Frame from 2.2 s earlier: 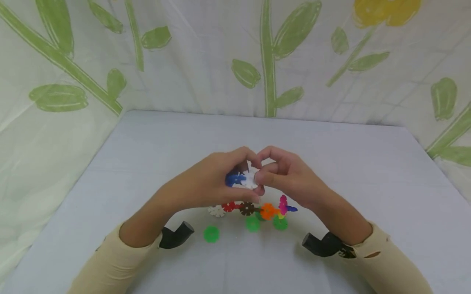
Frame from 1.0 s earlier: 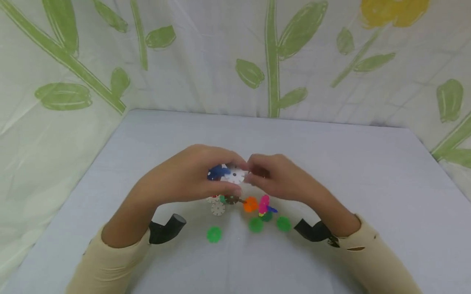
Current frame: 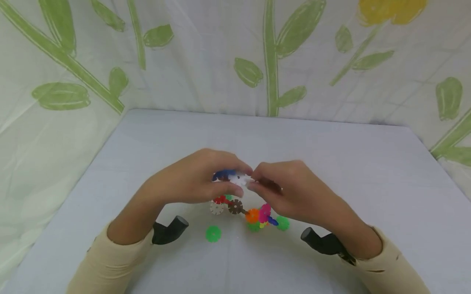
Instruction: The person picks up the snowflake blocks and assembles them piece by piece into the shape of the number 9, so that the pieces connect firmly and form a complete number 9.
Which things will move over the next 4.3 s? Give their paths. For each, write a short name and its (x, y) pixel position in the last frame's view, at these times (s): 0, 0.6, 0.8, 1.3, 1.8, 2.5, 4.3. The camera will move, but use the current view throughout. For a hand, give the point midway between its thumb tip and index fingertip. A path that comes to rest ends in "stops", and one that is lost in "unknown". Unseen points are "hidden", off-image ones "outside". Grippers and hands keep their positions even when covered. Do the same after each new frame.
multicolored snowflake block chain: (221, 200) (228, 178) (235, 189) (237, 195) (242, 206) (261, 202) (271, 190)
white snowflake block: (249, 180) (236, 132) (240, 136) (249, 149) (254, 160) (247, 140) (240, 161)
left hand: (245, 189) (230, 143) (233, 141) (244, 152) (251, 160) (239, 138) (233, 167)
right hand: (249, 191) (259, 162) (264, 152) (263, 164) (266, 176) (268, 145) unknown

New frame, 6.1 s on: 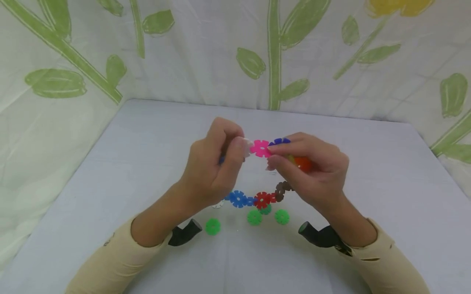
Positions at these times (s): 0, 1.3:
multicolored snowflake block chain: (263, 199) (268, 170)
white snowflake block: (247, 147) (197, 107)
left hand: (242, 142) (194, 99)
right hand: (270, 156) (270, 127)

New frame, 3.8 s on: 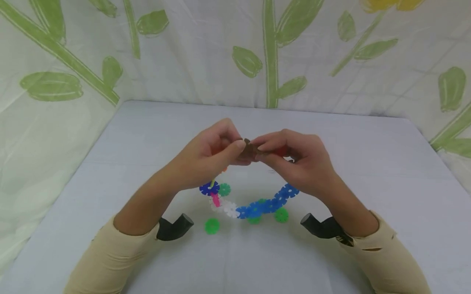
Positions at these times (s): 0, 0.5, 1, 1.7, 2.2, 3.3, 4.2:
multicolored snowflake block chain: (278, 152) (276, 153) (251, 111) (231, 149) (223, 129) (231, 182) (220, 191)
white snowflake block: (222, 205) (222, 200) (220, 177) (244, 172) (260, 169) hidden hidden
left hand: (238, 149) (241, 147) (220, 116) (242, 147) (231, 131) (238, 142) (238, 140)
right hand: (257, 156) (252, 154) (269, 138) (249, 151) (263, 137) (267, 132) (259, 146)

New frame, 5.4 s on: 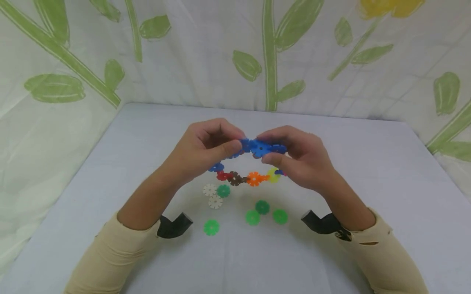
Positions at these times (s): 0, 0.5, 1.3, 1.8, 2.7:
multicolored snowflake block chain: (224, 176) (219, 180) (224, 178) (254, 149) (211, 169)
white snowflake block: hidden (286, 162) hidden hidden (197, 113)
left hand: (238, 144) (233, 135) (225, 119) (263, 168) (229, 124)
right hand: (259, 149) (253, 149) (264, 135) (267, 130) (236, 189)

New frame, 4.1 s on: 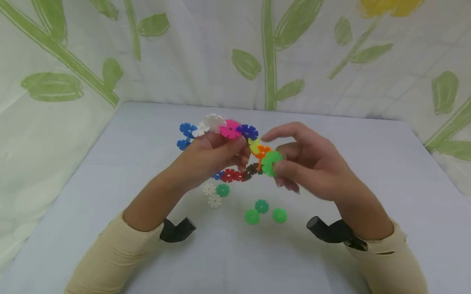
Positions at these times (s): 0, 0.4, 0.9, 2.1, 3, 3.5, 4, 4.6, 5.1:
multicolored snowflake block chain: (231, 175) (241, 184) (244, 184) (234, 144) (222, 152) (232, 166) (234, 183) (239, 192) (237, 190)
white snowflake block: (214, 123) (233, 132) (234, 135) (216, 137) (207, 139) (200, 133) (197, 135) (200, 143) (199, 145)
light green snowflake block: (272, 163) (278, 160) (279, 167) (267, 152) (264, 169) (249, 160) (238, 165) (240, 171) (248, 159)
left hand: (244, 149) (255, 162) (257, 163) (267, 152) (264, 171) (248, 140) (244, 142) (246, 152) (254, 150)
right hand: (263, 160) (267, 150) (267, 156) (272, 144) (267, 168) (255, 168) (242, 173) (248, 177) (254, 162)

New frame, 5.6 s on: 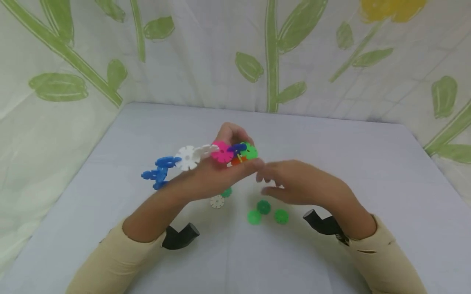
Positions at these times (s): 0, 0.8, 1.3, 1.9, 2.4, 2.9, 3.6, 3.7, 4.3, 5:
multicolored snowflake block chain: (222, 153) (227, 155) (223, 160) (219, 163) (220, 161) (226, 155) (205, 137) (197, 138) (198, 136) (215, 144)
white snowflake block: (205, 150) (210, 152) (204, 155) (201, 161) (201, 159) (207, 154) (188, 136) (179, 137) (179, 135) (198, 137)
light green snowflake block: (249, 152) (256, 155) (258, 168) (256, 167) (258, 170) (259, 152) (237, 132) (231, 132) (230, 136) (248, 151)
light green snowflake block: (255, 217) (276, 166) (277, 167) (275, 164) (270, 166) (278, 149) (256, 129) (249, 128) (249, 134) (269, 154)
teal green snowflake block: (263, 207) (263, 207) (263, 207) (263, 207) (263, 207) (263, 207) (263, 207) (263, 207) (265, 194) (285, 160)
left hand: (252, 153) (259, 157) (259, 154) (257, 154) (259, 160) (268, 156) (246, 130) (243, 128) (242, 131) (259, 150)
right hand: (257, 191) (269, 180) (272, 174) (268, 171) (265, 173) (274, 154) (260, 198) (262, 208) (259, 191) (284, 151)

